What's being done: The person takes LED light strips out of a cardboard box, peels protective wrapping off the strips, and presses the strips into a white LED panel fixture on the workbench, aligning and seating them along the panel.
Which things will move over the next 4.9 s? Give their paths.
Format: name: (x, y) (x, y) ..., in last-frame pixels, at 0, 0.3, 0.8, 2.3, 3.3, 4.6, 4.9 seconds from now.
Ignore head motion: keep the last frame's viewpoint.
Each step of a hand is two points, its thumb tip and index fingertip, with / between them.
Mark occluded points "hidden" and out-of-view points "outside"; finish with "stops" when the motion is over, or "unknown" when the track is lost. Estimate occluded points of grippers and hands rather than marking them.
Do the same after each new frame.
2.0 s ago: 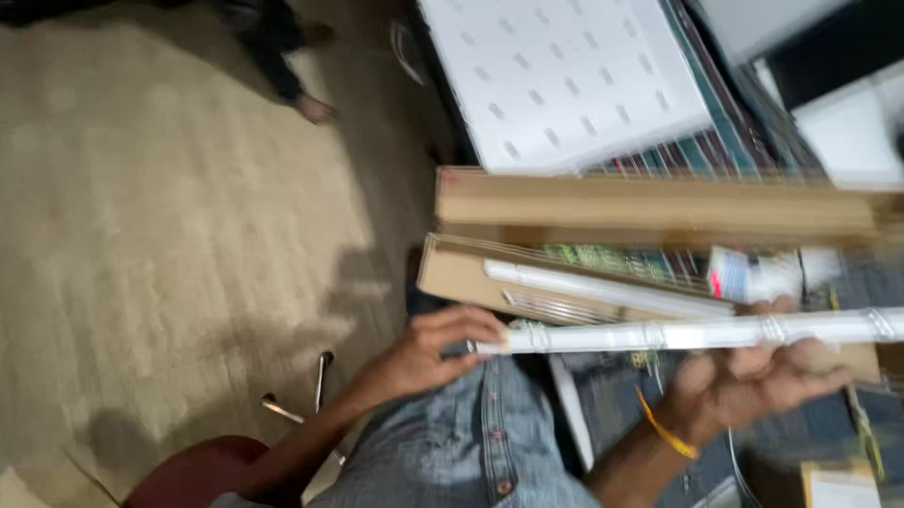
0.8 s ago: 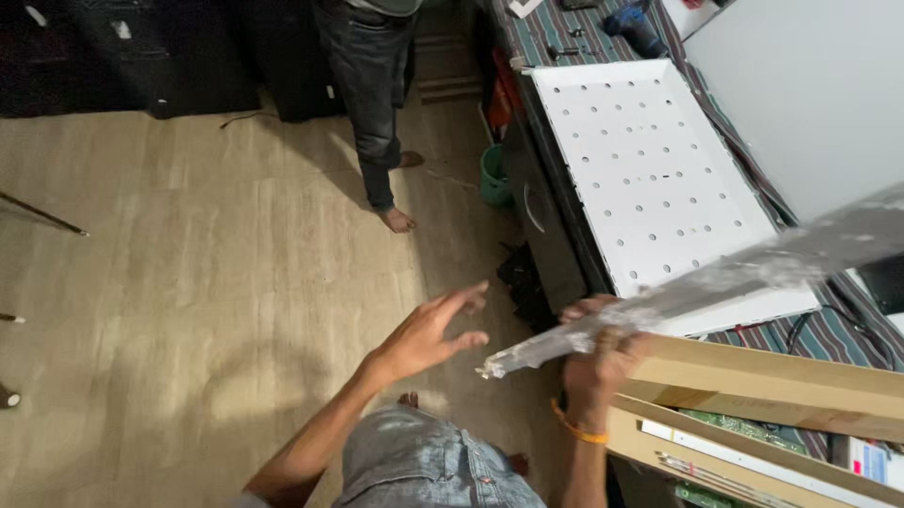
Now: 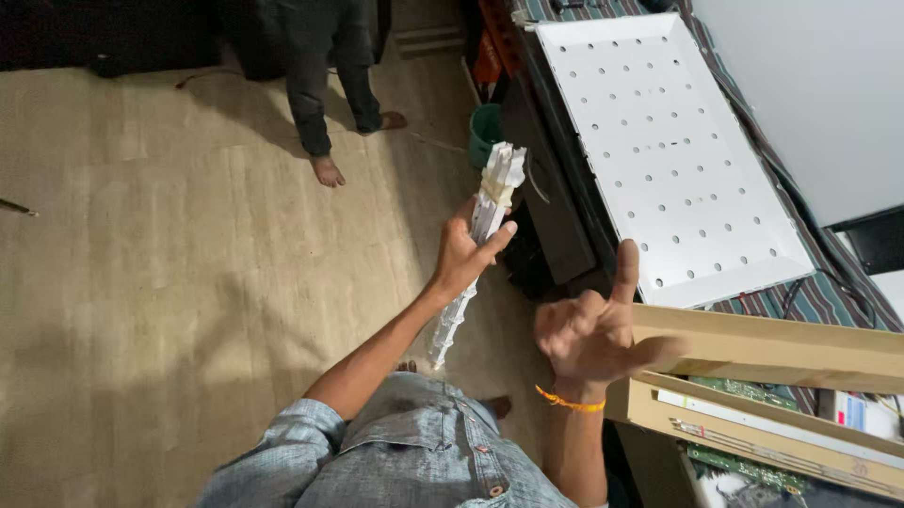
taped bundle of white LED strips: (473, 254) (483, 266) (492, 256) (489, 280) (484, 337) (571, 253) (606, 188)
left hand: (512, 225)/(506, 207) (524, 246)/(521, 228) (512, 264)/(506, 246) (505, 281)/(496, 264) (506, 360)/(516, 350) (572, 262)/(581, 205) (610, 206)/(614, 149)
right hand: (647, 339)/(619, 236) (557, 294)/(614, 257) (519, 253)/(523, 249) (511, 283)/(549, 266) (546, 256)/(530, 255) (569, 262)/(591, 250) (644, 212)/(654, 208)

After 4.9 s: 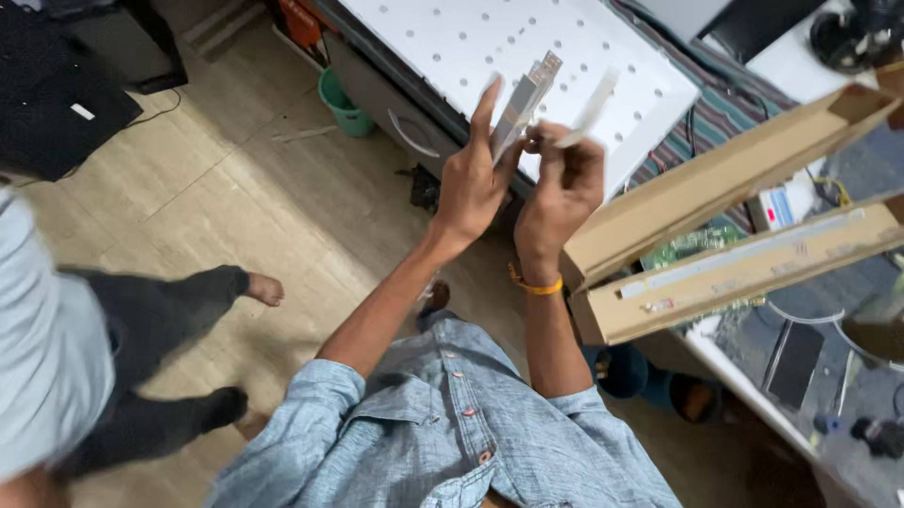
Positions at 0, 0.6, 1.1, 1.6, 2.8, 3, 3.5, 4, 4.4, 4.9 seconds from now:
taped bundle of white LED strips: (506, 134) (535, 65) outside outside outside outside outside outside outside outside
left hand: (518, 148)/(492, 92) (568, 51)/(585, 61) outside outside outside outside outside outside outside outside
right hand: (553, 142)/(561, 135) (477, 7)/(475, 7) outside/(572, 3) outside outside outside outside outside outside outside

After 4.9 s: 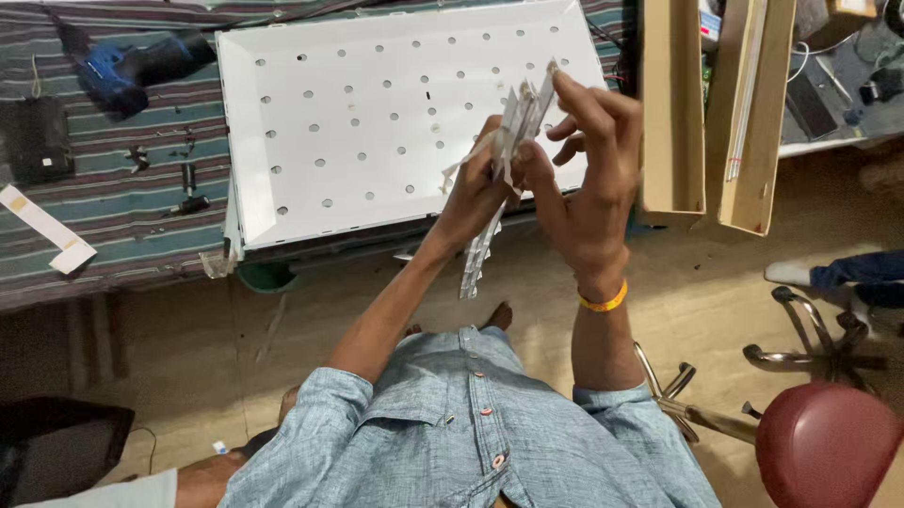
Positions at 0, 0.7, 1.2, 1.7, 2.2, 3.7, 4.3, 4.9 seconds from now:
taped bundle of white LED strips: (501, 169) (526, 191) (656, 166) (726, 164) (768, 163) (784, 170) (790, 171) (788, 178)
left hand: (521, 158)/(529, 155) (528, 162)/(549, 167) (650, 133)/(660, 139) (711, 144)/(707, 138) (726, 128)/(721, 130) (770, 146)/(757, 149) (781, 161)/(768, 147) (791, 148)/(758, 156)
right hand: (528, 138)/(558, 87) (548, 144)/(562, 90) (687, 121)/(688, 88) (781, 111)/(788, 80) (845, 110)/(884, 61) (824, 144)/(851, 119) (852, 151)/(851, 132) (847, 170)/(846, 129)

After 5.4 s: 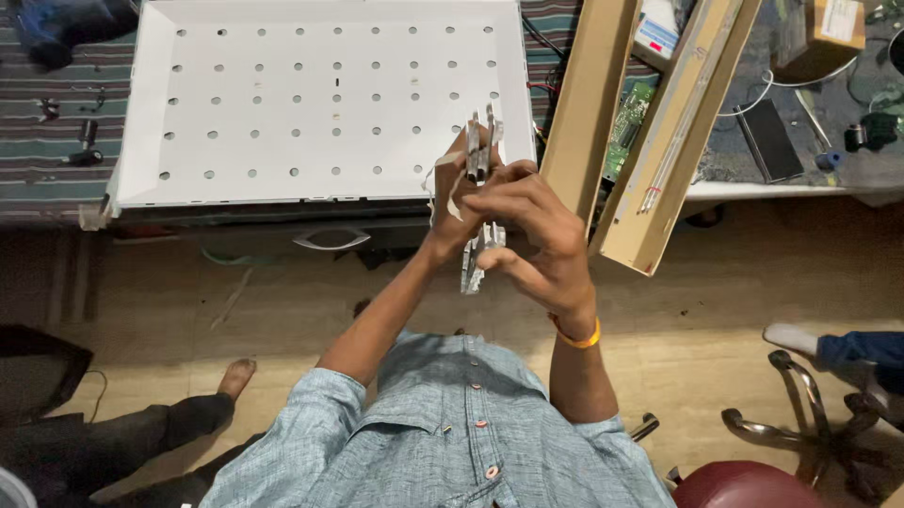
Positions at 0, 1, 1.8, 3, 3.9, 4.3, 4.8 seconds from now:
taped bundle of white LED strips: (480, 198) (482, 311) (492, 324) (474, 328) (482, 308) (485, 301) (485, 291)
left hand: (509, 167)/(497, 158) (533, 295)/(505, 291) (525, 314)/(516, 311) (506, 334)/(496, 327) (507, 284)/(500, 290) (512, 289)/(498, 292) (511, 289)/(501, 264)
right hand: (473, 263)/(481, 201) (493, 230)/(446, 231) (519, 287)/(526, 274) (487, 350)/(452, 316) (506, 315)/(501, 307) (492, 314)/(508, 303) (444, 276)/(465, 239)

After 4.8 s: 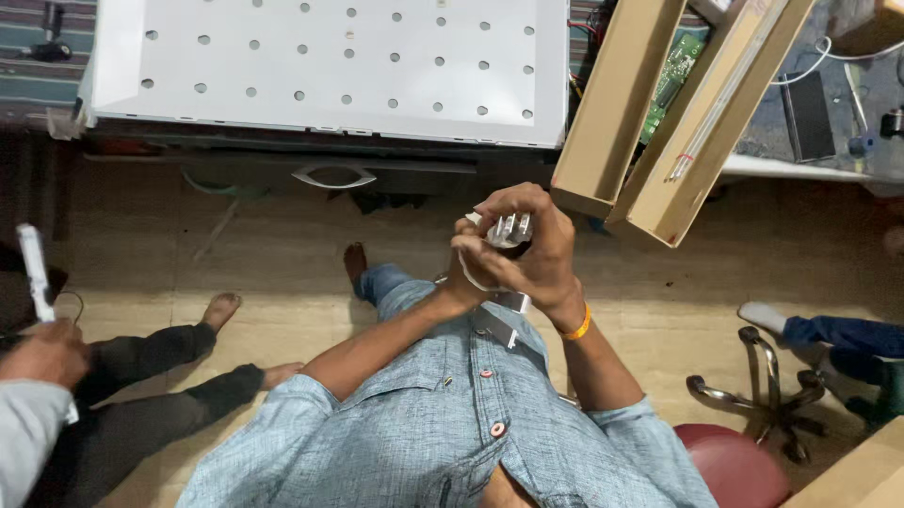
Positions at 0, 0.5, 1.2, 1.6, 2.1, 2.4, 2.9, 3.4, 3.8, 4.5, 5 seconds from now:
taped bundle of white LED strips: (506, 254) (494, 241) (367, 108) (240, 122) (333, 77) (500, 57) (539, 39) (466, 29) (454, 14) (472, 52) (497, 87)
left hand: (528, 253)/(521, 227) (517, 228)/(511, 226) (311, 45)/(304, 17) outside outside (263, 130)/(307, 107) (416, 236)/(430, 224) (497, 7)/outside outside outside/(503, 6) (538, 18)/(525, 15)
right hand: (469, 235)/(500, 198) (510, 255)/(547, 157) (466, 224)/(502, 186) (431, 165)/(401, 170) (538, 17)/(507, 30) outside outside (464, 94)/(460, 60) (464, 103)/(472, 72) (500, 93)/(514, 61) (523, 13)/(543, 0)

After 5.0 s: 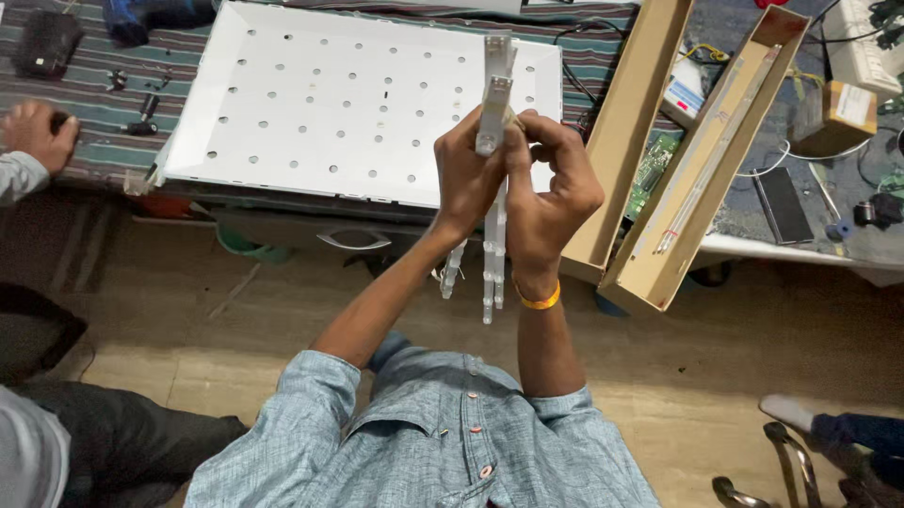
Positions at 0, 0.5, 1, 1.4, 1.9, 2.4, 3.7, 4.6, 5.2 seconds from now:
taped bundle of white LED strips: (492, 176) (489, 178) (518, 233) (524, 178) (534, 161) (515, 174) (524, 176) (520, 182) (516, 189)
left hand: (524, 129)/(516, 126) (528, 141)/(520, 146) (574, 232)/(567, 226) (573, 144)/(571, 139) (577, 137)/(565, 140) (562, 145)/(542, 166) (573, 147)/(555, 156) (572, 147)/(552, 169) (563, 174)/(545, 187)
right hand: (510, 125)/(525, 117) (577, 113)/(575, 117) (452, 154)/(446, 154) (668, 107)/(651, 104) (551, 129)/(560, 113) (640, 121)/(636, 118) (640, 100)/(623, 93) (628, 109)/(629, 91) (579, 128)/(590, 87)

